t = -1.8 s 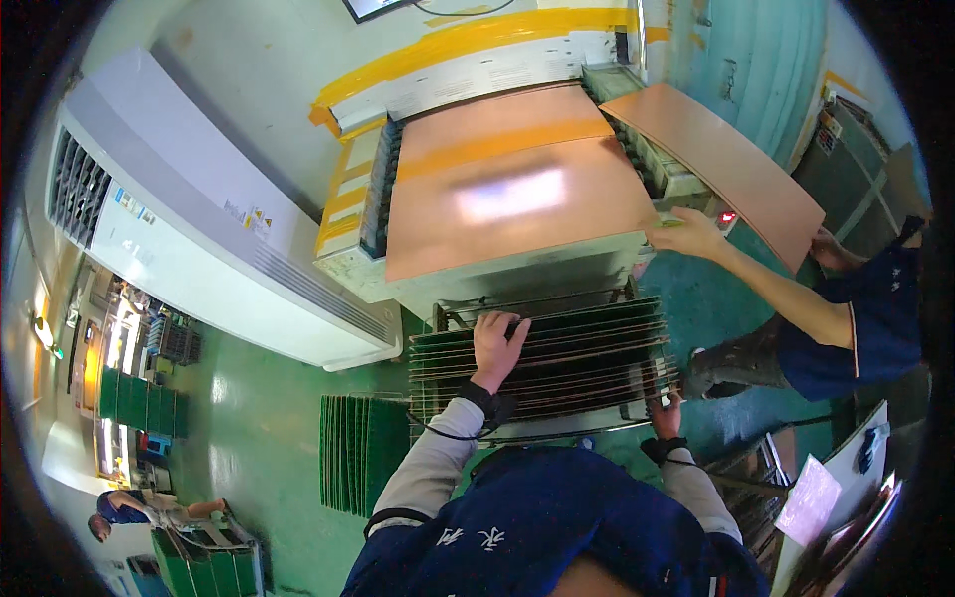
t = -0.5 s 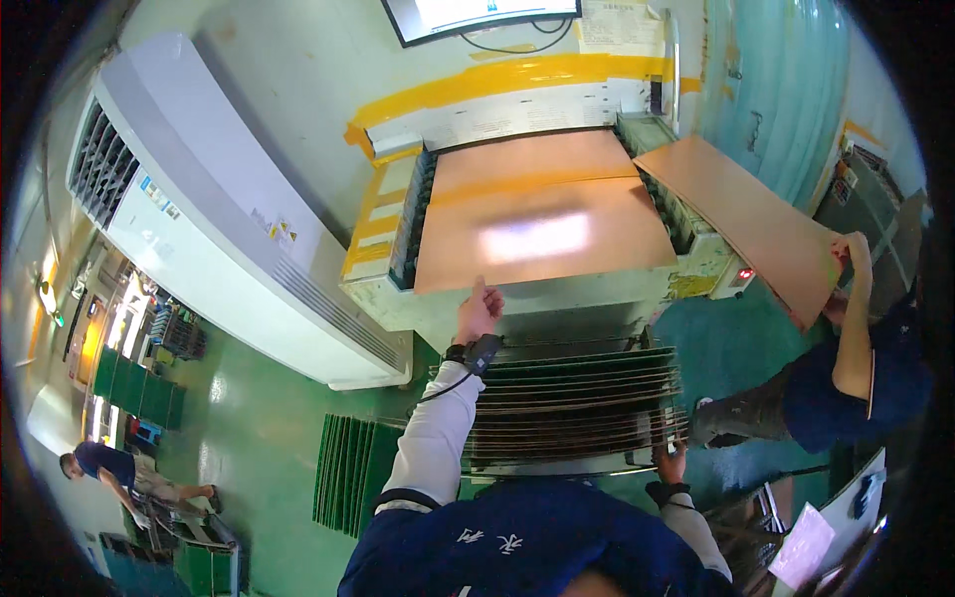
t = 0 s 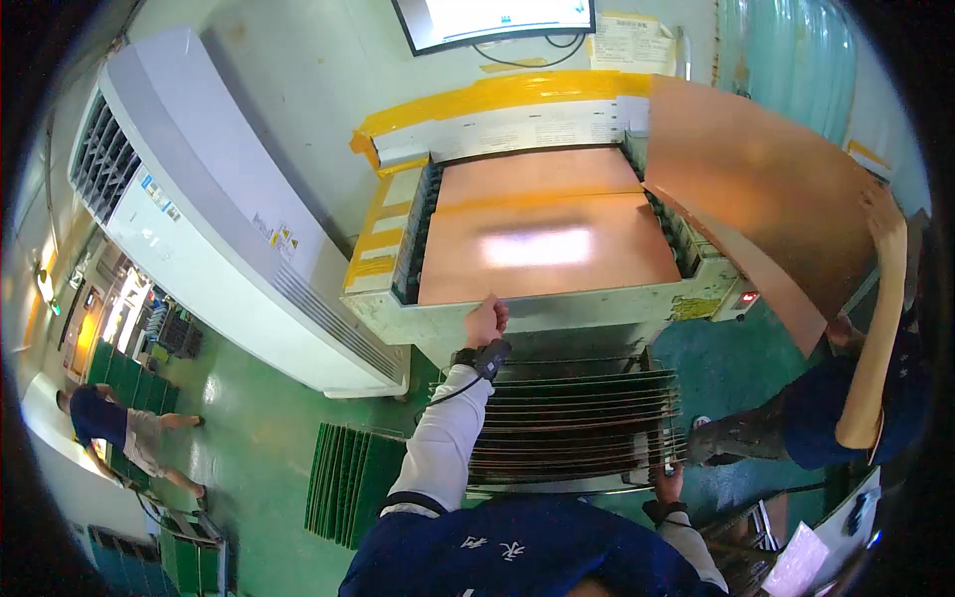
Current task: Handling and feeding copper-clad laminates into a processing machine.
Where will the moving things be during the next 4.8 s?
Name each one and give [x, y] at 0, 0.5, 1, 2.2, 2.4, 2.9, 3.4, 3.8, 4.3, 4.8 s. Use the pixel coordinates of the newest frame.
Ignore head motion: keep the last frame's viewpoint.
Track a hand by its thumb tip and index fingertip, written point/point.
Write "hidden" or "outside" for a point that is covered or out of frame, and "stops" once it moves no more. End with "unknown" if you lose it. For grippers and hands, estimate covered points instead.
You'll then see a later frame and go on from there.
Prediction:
plain copper-clad laminate sheet: [543, 246] [551, 237] [548, 241] [583, 231] stops
left hand: [492, 292]/[499, 304] [539, 287]/[523, 267] [519, 297]/[510, 284] unknown

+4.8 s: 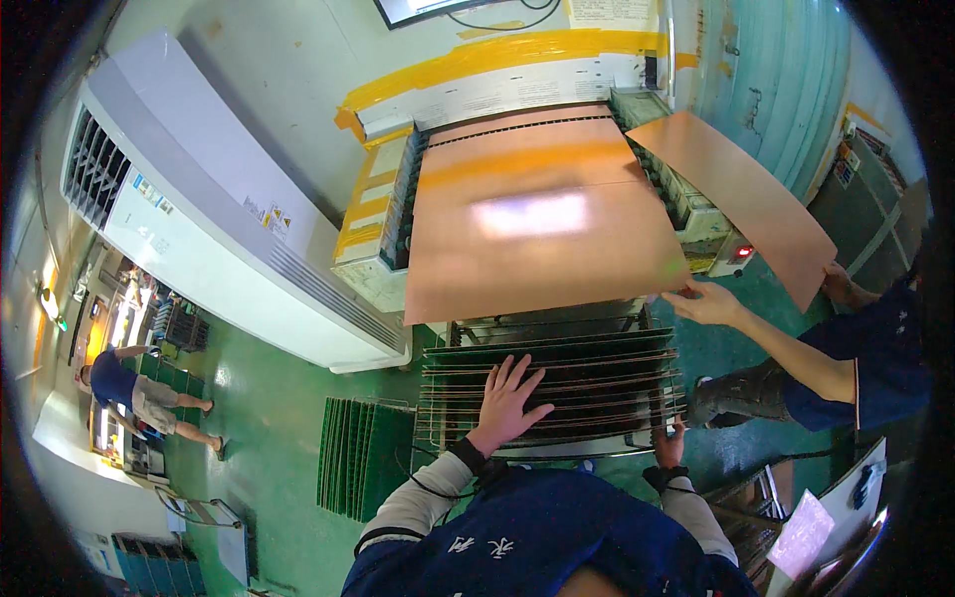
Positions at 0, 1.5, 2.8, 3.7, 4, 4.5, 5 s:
left hand: [551, 407]/[541, 370] [556, 404]/[548, 368] [555, 404]/[546, 368] [553, 403]/[546, 368] [552, 404]/[545, 368] [541, 401]/[537, 366] [530, 395]/[524, 360]

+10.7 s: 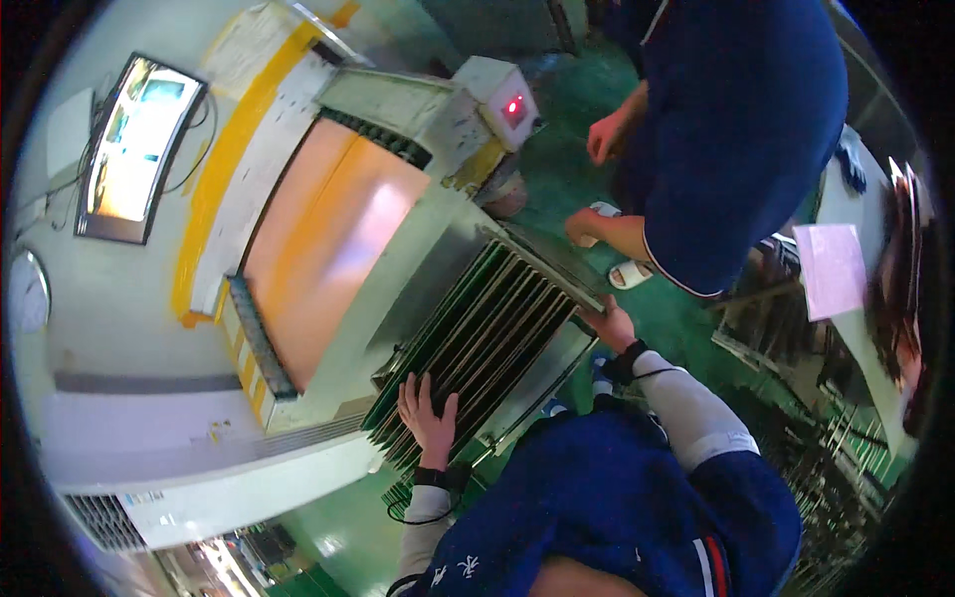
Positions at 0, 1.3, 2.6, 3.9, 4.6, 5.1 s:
pink paper sheet in plastic sleeve: [831, 270] [831, 270] [794, 368] [717, 408] [756, 378] [832, 348]
right hand: [581, 312]/[603, 295] [581, 317]/[596, 297] [759, 411]/[758, 414] [705, 437]/[710, 436] [761, 412]/[762, 406] [818, 388]/[817, 380]

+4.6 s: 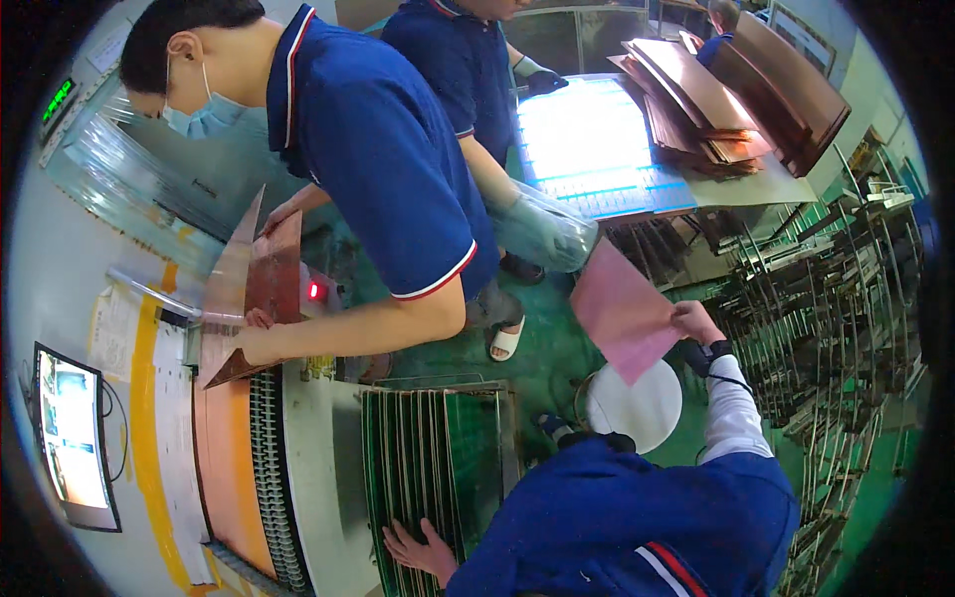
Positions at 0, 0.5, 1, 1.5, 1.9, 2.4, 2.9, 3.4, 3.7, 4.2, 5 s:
pink paper sheet in plastic sleeve: [622, 310] [649, 228] [686, 150] [639, 169] [605, 169] [610, 168] [609, 186] [644, 229] [655, 233] [635, 193] [638, 188]
right hand: [673, 322]/[670, 318] [689, 259]/[683, 255] [701, 222]/[697, 212] [666, 207]/[660, 201] [638, 208]/[630, 204] [634, 202]/[624, 200] [640, 217]/[632, 212] [674, 258]/[665, 251] [689, 263]/[681, 257] [666, 228]/[659, 226] [662, 224]/[656, 220]

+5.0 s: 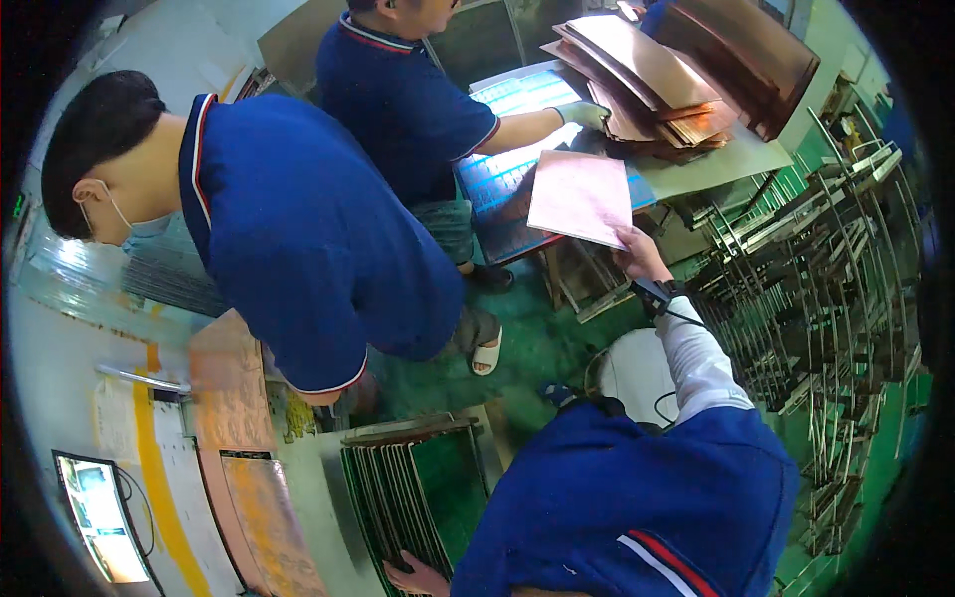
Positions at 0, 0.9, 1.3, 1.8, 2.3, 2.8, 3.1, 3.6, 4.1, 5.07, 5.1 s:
pink paper sheet in plastic sleeve: [580, 197] [594, 204] [588, 204] [586, 202] [585, 199] [586, 199] [587, 197] [622, 207] [671, 238] [678, 247] [684, 247]
right hand: [616, 227]/[610, 224] [630, 240]/[624, 235] [624, 237]/[618, 232] [622, 235]/[616, 229] [621, 232]/[615, 226] [621, 233]/[616, 227] [622, 231]/[616, 225] [647, 248]/[644, 241] [678, 286]/[673, 281] [695, 291]/[689, 289] [698, 290]/[693, 286]

